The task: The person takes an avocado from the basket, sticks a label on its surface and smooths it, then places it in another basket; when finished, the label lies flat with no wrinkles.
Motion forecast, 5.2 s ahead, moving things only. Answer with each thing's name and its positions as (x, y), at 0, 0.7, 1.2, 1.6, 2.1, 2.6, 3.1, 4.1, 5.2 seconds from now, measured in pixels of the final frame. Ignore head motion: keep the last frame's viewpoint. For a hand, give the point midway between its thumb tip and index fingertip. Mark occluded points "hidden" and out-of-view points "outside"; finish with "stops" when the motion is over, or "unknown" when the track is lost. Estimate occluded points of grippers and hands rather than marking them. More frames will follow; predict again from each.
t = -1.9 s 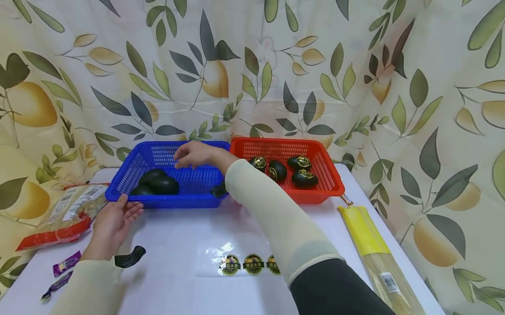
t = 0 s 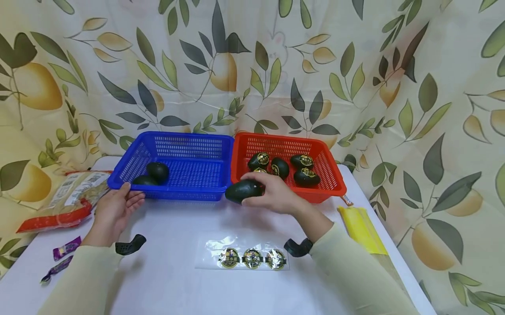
dark green avocado: (243, 192) (237, 211) (237, 214) (237, 214) (237, 214) (237, 214) (237, 214) (237, 214) (240, 217)
round black and gold label: (229, 258) (229, 258) (229, 258) (228, 257) (228, 256) (225, 256) (238, 233) (239, 207) (240, 208)
left hand: (140, 183) (139, 184) (223, 251) (229, 253) (227, 254) (227, 255) (234, 250) (242, 208) (244, 207)
right hand: (250, 191) (246, 210) (239, 248) (233, 258) (232, 262) (238, 258) (250, 235) (258, 209) (256, 206)

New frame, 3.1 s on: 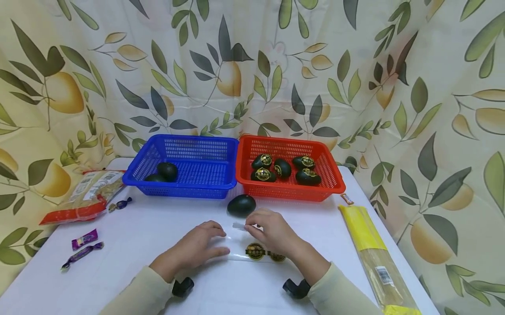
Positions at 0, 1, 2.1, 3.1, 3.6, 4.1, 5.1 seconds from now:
dark green avocado: (241, 206) (241, 206) (243, 210) (244, 214) (245, 214) (248, 212) (287, 156)
round black and gold label: (241, 227) (243, 203) (244, 204) (245, 209) (246, 210) (251, 210) (289, 152)
left hand: (238, 243) (246, 204) (248, 203) (248, 206) (249, 206) (246, 201) (261, 185)
right hand: (253, 228) (261, 205) (259, 203) (255, 206) (253, 208) (259, 208) (297, 152)

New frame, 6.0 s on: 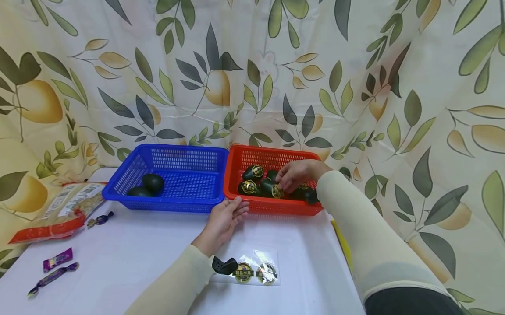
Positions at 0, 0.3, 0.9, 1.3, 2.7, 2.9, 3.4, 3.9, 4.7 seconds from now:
dark green avocado: (153, 183) (153, 183) (153, 183) (153, 183) (152, 183) (152, 176) (180, 167) (227, 204) (242, 224)
left hand: (250, 198) (250, 198) (197, 212) (133, 195) (133, 197) (133, 196) (132, 196) (133, 197) (158, 205)
right hand: (285, 184) (280, 189) (247, 172) (194, 175) (161, 180) (162, 174) (192, 166) (239, 202) (254, 223)

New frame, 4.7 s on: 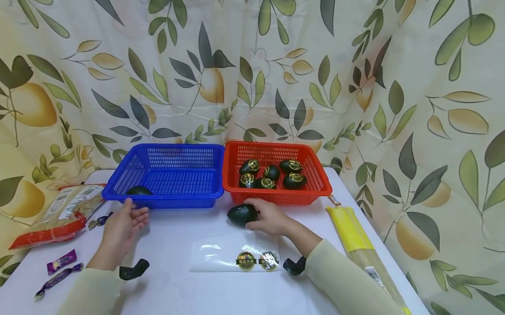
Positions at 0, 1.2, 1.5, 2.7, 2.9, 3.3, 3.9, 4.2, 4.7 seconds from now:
round black and gold label: (246, 261) (242, 256) (248, 251) (244, 216) (244, 208) (245, 209) (247, 210) (246, 211) (245, 214)
left hand: (159, 202) (243, 262) (244, 259) (246, 218) (246, 211) (247, 210) (252, 208) (254, 209) (250, 210)
right hand: (254, 214) (255, 258) (258, 248) (262, 220) (261, 211) (262, 210) (260, 207) (258, 209) (255, 211)

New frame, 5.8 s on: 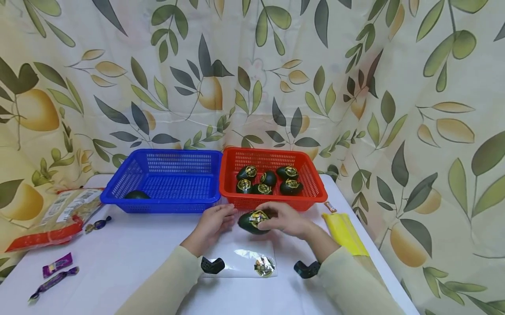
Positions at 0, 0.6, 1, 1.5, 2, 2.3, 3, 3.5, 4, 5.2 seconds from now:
dark green avocado: (254, 222) (271, 158) (263, 160) (258, 170) stops
dark green avocado: (137, 195) (137, 195) (137, 195) (137, 195) (137, 195) (137, 195) (137, 195) (137, 195) (145, 191) (238, 219)
round black and gold label: (258, 219) (273, 154) (264, 157) (261, 171) stops
left hand: (243, 206) (248, 197) (248, 198) (248, 197) (235, 207) (181, 208) (131, 197) stops
right hand: (265, 215) (280, 156) (272, 159) (270, 165) (253, 159) (218, 164) (161, 168) (149, 189) (147, 191) (243, 218)

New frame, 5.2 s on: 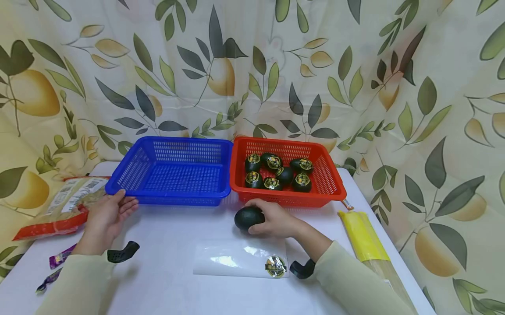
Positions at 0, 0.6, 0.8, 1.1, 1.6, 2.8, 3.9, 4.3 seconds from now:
round black and gold label: (275, 266) (275, 266) (275, 266) (275, 266) (275, 266) (267, 241) (250, 209) (248, 209)
left hand: (135, 189) (219, 239) (252, 263) (265, 265) (267, 266) (266, 247) (253, 213) (250, 213)
right hand: (254, 217) (265, 219) (277, 233) (281, 264) (277, 268) (279, 244) (269, 212) (266, 211)

